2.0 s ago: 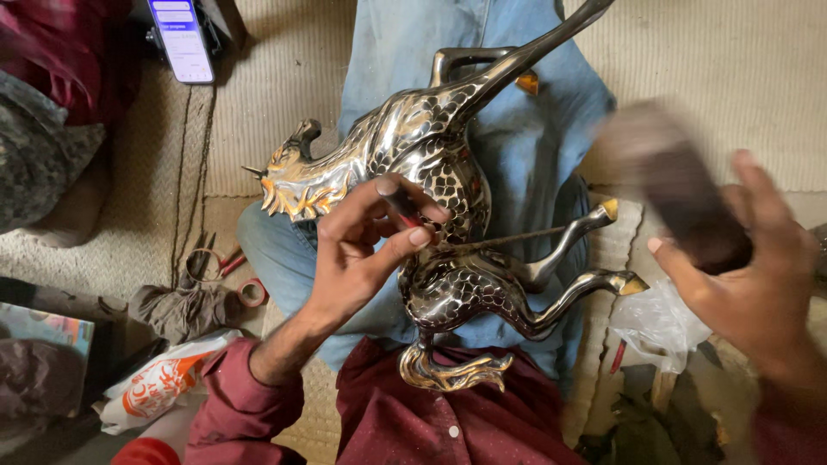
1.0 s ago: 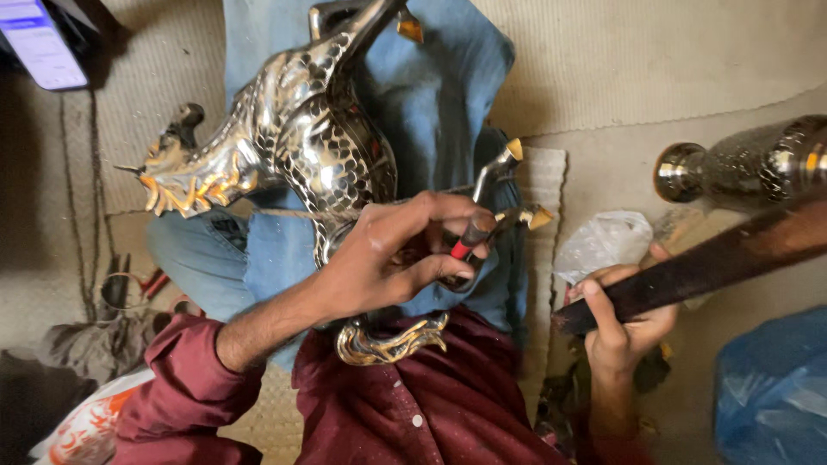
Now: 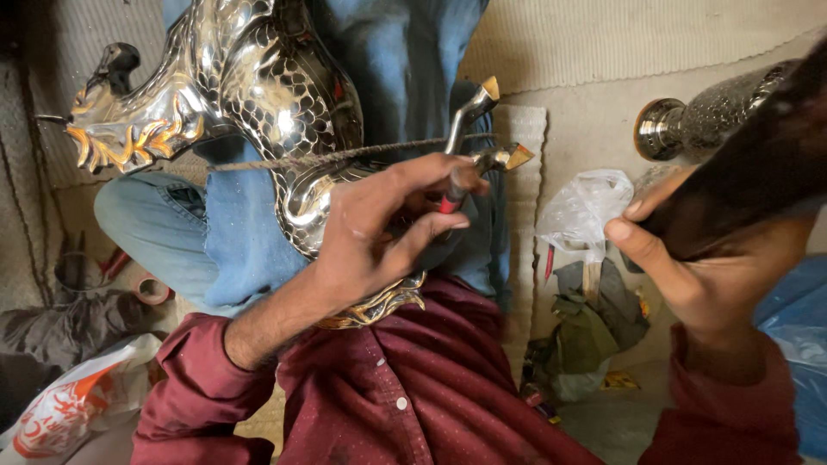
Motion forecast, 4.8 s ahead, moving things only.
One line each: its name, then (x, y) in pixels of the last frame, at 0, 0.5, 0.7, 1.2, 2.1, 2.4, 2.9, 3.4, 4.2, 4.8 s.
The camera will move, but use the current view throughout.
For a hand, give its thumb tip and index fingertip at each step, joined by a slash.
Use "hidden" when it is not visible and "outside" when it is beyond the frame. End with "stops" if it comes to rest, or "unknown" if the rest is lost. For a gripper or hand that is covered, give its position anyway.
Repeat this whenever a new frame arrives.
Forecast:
dark wooden mallet stick: (737, 168) (753, 149) (760, 116) (608, 117) (643, 110) (623, 113) (567, 146) (565, 151) (717, 73) (576, 137)
right hand: (621, 218)/(654, 209) (628, 223)/(658, 211) (647, 215)/(671, 220) (669, 219)/(661, 156) (652, 207)/(663, 108) (647, 199)/(666, 91) (657, 200)/(632, 108) (659, 191)/(631, 105) (648, 188)/(668, 127) (652, 205)/(650, 116)

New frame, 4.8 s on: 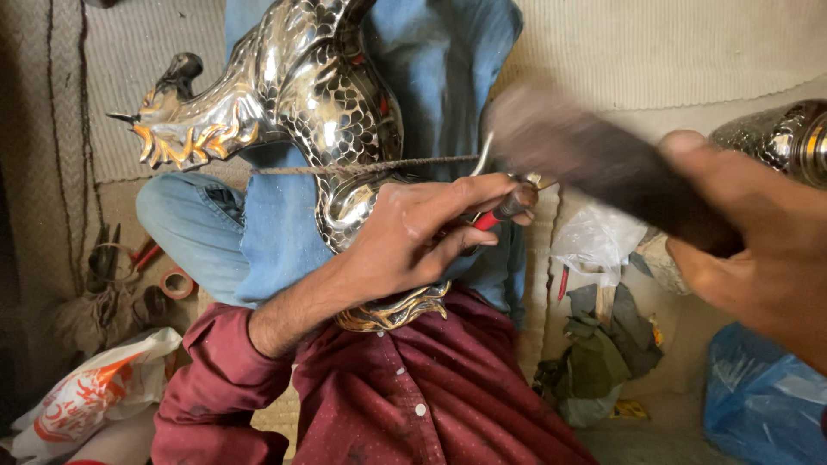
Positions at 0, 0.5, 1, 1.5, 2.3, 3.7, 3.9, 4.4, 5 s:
dark wooden mallet stick: (610, 168) (605, 183) (645, 158) (661, 163) (699, 155) (666, 189) (776, 131) (730, 163) (596, 208)
left hand: (492, 239)/(514, 192) (491, 234)/(514, 191) (476, 233)/(514, 184) (489, 234)/(519, 180) (483, 234)/(509, 188) (477, 232)/(516, 184) (475, 234)/(511, 190) (471, 234)/(511, 182) (466, 232)/(506, 186)
right hand: (681, 235)/(683, 153) (694, 227)/(673, 165) (670, 232)/(674, 169) (683, 229)/(688, 186) (670, 229)/(676, 184) (687, 237)/(690, 202) (684, 236)/(683, 203) (686, 240)/(696, 187) (692, 247)/(702, 188)

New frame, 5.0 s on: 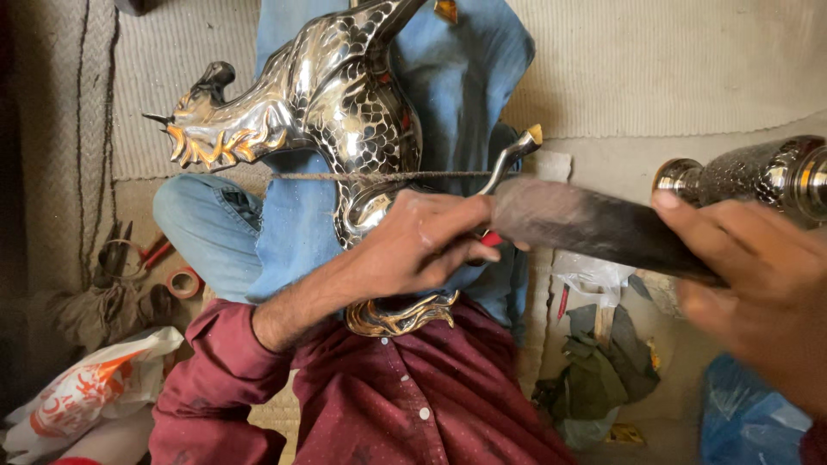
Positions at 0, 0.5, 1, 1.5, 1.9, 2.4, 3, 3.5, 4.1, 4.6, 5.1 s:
engraved metal horse statue: (357, 121) (357, 121) (357, 121) (357, 121) (369, 119) (345, 108) (342, 116) stops
metal chisel with red grip: (492, 238) (491, 235) (493, 238) (373, 235) (411, 295) (477, 264) (509, 140) (522, 172) (505, 150) (500, 173) (498, 173)
dark wooden mallet stick: (601, 229) (748, 210) (790, 202) (660, 222) (657, 168) (623, 26) (603, 230) (729, 302) (695, 196) (790, 264) (618, 186)
left hand: (480, 244)/(522, 202) (482, 243)/(516, 209) (483, 247)/(508, 221) (364, 290)/(366, 282) (430, 326)/(424, 324) (499, 298)/(501, 256) (514, 171)/(542, 100) (515, 192)/(562, 150) (512, 176)/(541, 129) (493, 181)/(525, 157) (494, 181)/(533, 148)
right hand: (692, 270)/(702, 215) (691, 261)/(700, 235) (682, 258)/(706, 225) (552, 258)/(572, 248) (532, 197)/(598, 148) (544, 83)/(594, 56) (527, 229)/(578, 209) (685, 281)/(816, 291) (644, 256)/(728, 191) (714, 265)/(764, 242) (695, 236)/(707, 191)

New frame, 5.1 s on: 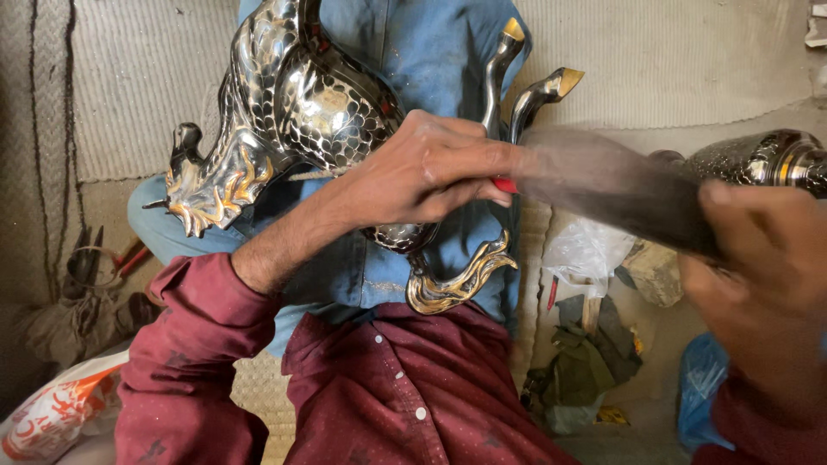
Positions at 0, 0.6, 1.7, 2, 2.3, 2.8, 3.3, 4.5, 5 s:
dark wooden mallet stick: (620, 191) (765, 220) (687, 176) (764, 166) (649, 202) (620, 176) (772, 165) (624, 164) (738, 159)
left hand: (500, 192)/(544, 161) (505, 193)/(547, 158) (497, 187)/(538, 157) (492, 191)/(537, 161) (497, 190)/(533, 160) (495, 190)/(534, 154) (490, 193)/(526, 164) (490, 193)/(528, 172) (494, 191)/(543, 154)
right hand: (697, 242)/(712, 199) (681, 231)/(712, 219) (695, 216)/(703, 219) (690, 226)/(705, 222) (685, 240)/(708, 201) (690, 227)/(706, 179) (678, 226)/(694, 199) (647, 213)/(678, 195) (637, 191)/(650, 189)

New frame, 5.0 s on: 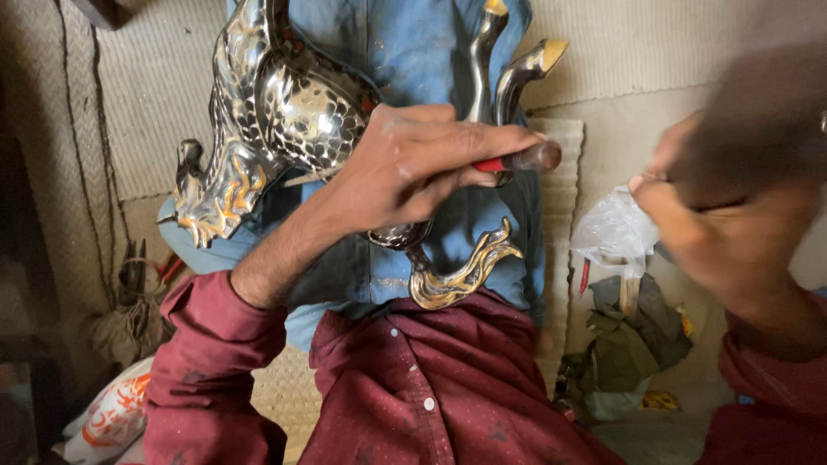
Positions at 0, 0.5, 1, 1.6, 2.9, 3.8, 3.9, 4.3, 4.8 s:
metal chisel with red grip: (496, 164) (498, 161) (498, 161) (447, 143) (459, 156) (468, 156) stops
dark wooden mallet stick: (756, 116) (758, 146) (749, 151) (626, 202) (550, 99) (565, 100) (635, 74) (697, 79) (605, 61)
left hand: (477, 180)/(518, 136) (480, 181)/(524, 137) (477, 178)/(527, 134) (462, 161)/(457, 97) (461, 167)/(467, 140) (465, 171)/(481, 142) (468, 169)/(483, 131) (468, 169)/(483, 122) (454, 177)/(479, 130)
right hand: (641, 164)/(654, 161) (646, 145)/(673, 131) (645, 143)/(658, 101) (533, 201)/(568, 190) (646, 156)/(674, 71) (643, 164)/(667, 76) (653, 156)/(693, 72) (643, 152)/(691, 74) (650, 161)/(670, 95)

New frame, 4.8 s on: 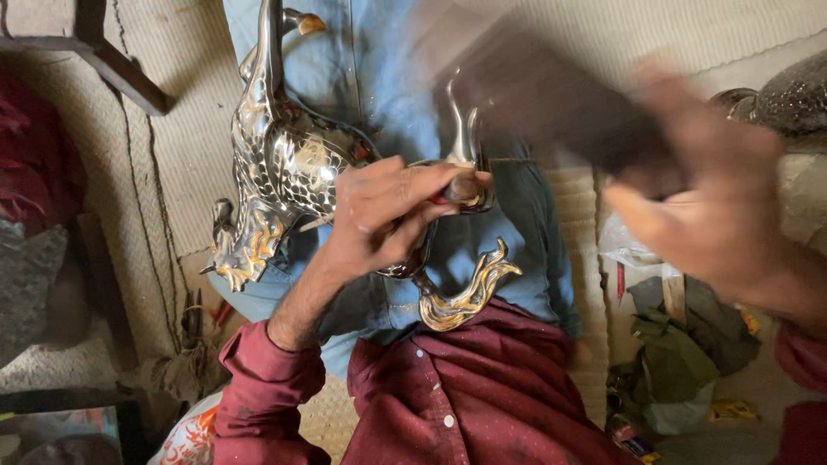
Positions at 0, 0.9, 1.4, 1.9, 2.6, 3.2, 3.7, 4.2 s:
dark wooden mallet stick: (549, 97) (503, 142) (472, 172) (473, 156) (475, 144) (628, 45) (608, 45) (475, 168)
left hand: (439, 212)/(450, 171) (430, 202)/(426, 170) (403, 233)/(403, 205) (419, 220)/(425, 190) (434, 210)/(443, 181) (436, 211)/(441, 162) (435, 209)/(438, 166) (422, 209)/(428, 194)
right hand: (613, 178)/(609, 121) (574, 170)/(597, 92) (591, 159)/(537, 122) (588, 166)/(557, 97) (593, 142)/(546, 90) (585, 141)/(571, 41) (588, 141)/(560, 46) (589, 142)/(527, 92)

